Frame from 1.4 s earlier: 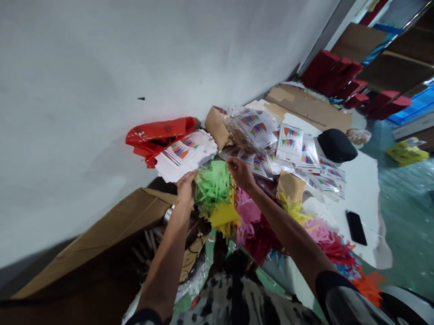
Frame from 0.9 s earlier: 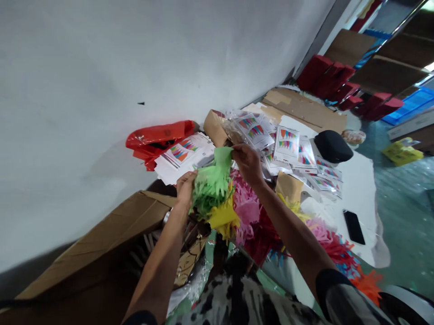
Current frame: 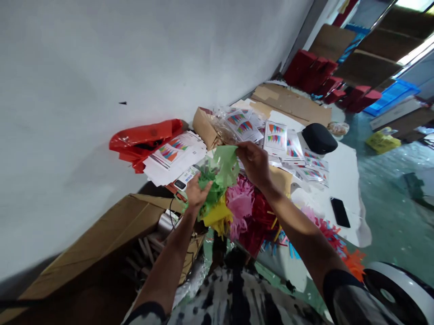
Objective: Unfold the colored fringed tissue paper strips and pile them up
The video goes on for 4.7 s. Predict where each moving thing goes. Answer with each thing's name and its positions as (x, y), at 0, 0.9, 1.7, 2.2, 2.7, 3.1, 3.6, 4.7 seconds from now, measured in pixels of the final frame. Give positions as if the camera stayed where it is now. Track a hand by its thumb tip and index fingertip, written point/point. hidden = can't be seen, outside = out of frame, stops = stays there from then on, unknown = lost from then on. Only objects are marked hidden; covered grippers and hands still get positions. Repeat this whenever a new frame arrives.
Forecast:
light green fringed tissue paper strip: (224, 165) (289, 220) (302, 287) (284, 264) (288, 269) (285, 268) (285, 267) (295, 272)
left hand: (208, 182)/(201, 174) (291, 224)/(283, 215) (292, 270)/(285, 262) (281, 282)/(293, 272) (279, 276)/(285, 275) (281, 257)/(277, 256) (280, 256)/(276, 254) (284, 278)/(294, 279)
right hand: (238, 148)/(236, 148) (309, 221)/(301, 215) (323, 302)/(329, 313) (295, 266)/(298, 272) (295, 291)/(289, 282) (299, 275)/(296, 278) (297, 270)/(297, 274) (319, 297)/(313, 282)

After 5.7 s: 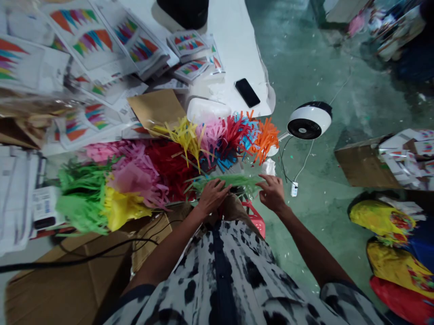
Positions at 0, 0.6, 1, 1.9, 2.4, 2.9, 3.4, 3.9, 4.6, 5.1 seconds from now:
light green fringed tissue paper strip: (232, 181) (229, 180) (225, 181) (224, 177) (228, 176) stops
left hand: (226, 193)/(233, 187) (226, 187)/(230, 181) (217, 182)/(216, 183) (215, 185)/(219, 183) (225, 187)/(229, 181) (222, 180)/(223, 180) (224, 180)/(224, 180) (217, 176)/(215, 177) (221, 184)/(225, 179) (222, 176)/(222, 176)
right hand: (260, 190)/(253, 186) (235, 185)/(232, 182) (235, 178)/(236, 179) (235, 186)/(228, 178) (238, 184)/(231, 177) (233, 176)/(231, 176) (231, 177)/(230, 177) (235, 172)/(237, 173) (247, 178)/(242, 175) (230, 175)/(232, 175)

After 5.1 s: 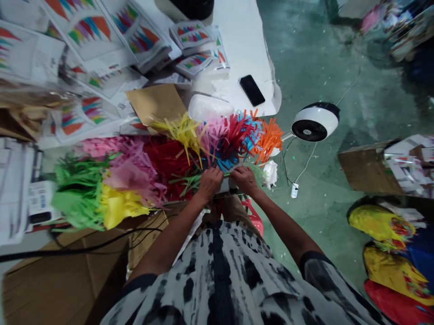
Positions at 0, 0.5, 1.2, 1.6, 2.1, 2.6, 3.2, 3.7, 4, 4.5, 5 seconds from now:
light green fringed tissue paper strip: (227, 174) (225, 174) (226, 174) (224, 175) (227, 172) (224, 174) (219, 180) (201, 177) (185, 188) (166, 203) (164, 195)
left hand: (222, 177)/(222, 177) (226, 177)/(222, 175) (222, 175)/(222, 175) (217, 176)/(214, 176) (225, 178)/(227, 176) (218, 183)/(222, 177) (217, 184)/(217, 186) (199, 180)/(202, 182) (179, 193)/(188, 188) (156, 184)/(164, 172) (163, 183)/(165, 178)
right hand: (230, 176)/(232, 176) (228, 175)/(230, 175) (228, 173)/(228, 174) (233, 170)/(234, 171) (231, 170)/(231, 170) (232, 176)/(228, 174) (224, 180)/(225, 182) (206, 174)/(205, 175) (189, 176)/(184, 173) (159, 171)/(158, 163) (185, 178)/(180, 164)

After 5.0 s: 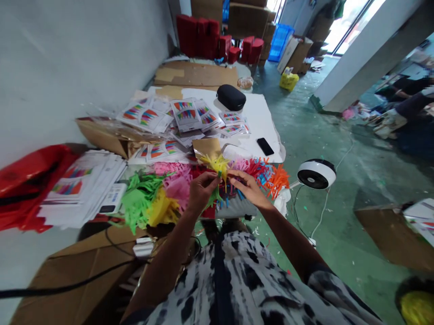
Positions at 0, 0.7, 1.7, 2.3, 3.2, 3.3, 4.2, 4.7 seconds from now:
light green fringed tissue paper strip: (216, 190) (221, 187) (228, 176) (230, 175) (229, 180) (229, 180) (232, 180) (222, 186)
left hand: (222, 179)/(220, 180) (229, 170)/(225, 172) (235, 154)/(234, 157) (243, 155)/(244, 156) (242, 162)/(242, 164) (242, 162)/(241, 164) (242, 168)/(242, 171) (219, 192)/(219, 193)
right hand: (230, 183)/(225, 176) (240, 152)/(239, 154) (239, 149)/(236, 151) (247, 151)/(243, 152) (244, 159)/(243, 161) (243, 159)/(243, 161) (242, 161)/(243, 164) (231, 159)/(232, 163)

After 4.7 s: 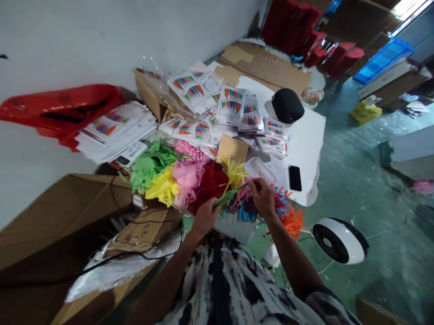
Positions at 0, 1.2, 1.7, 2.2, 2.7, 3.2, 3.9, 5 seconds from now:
light green fringed tissue paper strip: (227, 196) (238, 168) stops
light green fringed tissue paper strip: (151, 165) (131, 165) (124, 156) (141, 149) (148, 154) (184, 220) (225, 236) (236, 233)
left hand: (220, 205)/(220, 205) (134, 172)/(139, 173) (121, 174)/(128, 173) (143, 163)/(155, 163) (154, 161)/(159, 163) (173, 194)/(195, 200) (218, 198)/(222, 195) (227, 239)/(237, 234)
right hand: (251, 182)/(250, 185) (158, 168)/(163, 168) (144, 141)/(153, 146) (163, 127)/(169, 132) (169, 140)/(178, 141) (202, 216)/(205, 213) (232, 251)/(231, 243) (233, 249)/(235, 236)

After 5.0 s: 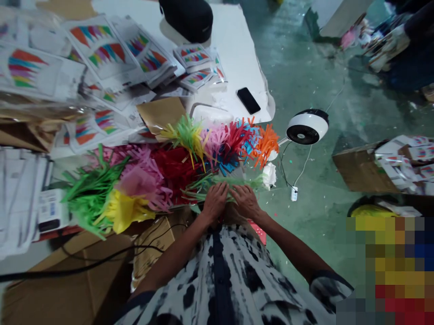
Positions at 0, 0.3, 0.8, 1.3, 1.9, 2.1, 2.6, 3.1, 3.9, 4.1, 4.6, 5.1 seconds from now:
left hand: (226, 196)/(231, 186) (221, 191)/(224, 190) (222, 183)/(217, 184) (222, 181)/(216, 182) (228, 195)/(234, 188) (228, 196)/(235, 189) (212, 191)/(216, 188) (229, 195)/(232, 190) (220, 194)/(220, 194) (219, 191)/(217, 192) (224, 193)/(227, 190) (204, 198)/(210, 196)
right hand: (236, 199)/(230, 189) (236, 191)/(233, 189) (236, 183)/(238, 185) (236, 182)/(238, 185) (247, 184)/(246, 183) (260, 188)/(255, 181) (238, 196)/(233, 190) (238, 190)/(235, 190) (236, 191)/(237, 192) (236, 189)/(239, 191) (234, 192)/(231, 188) (244, 197)/(238, 191)

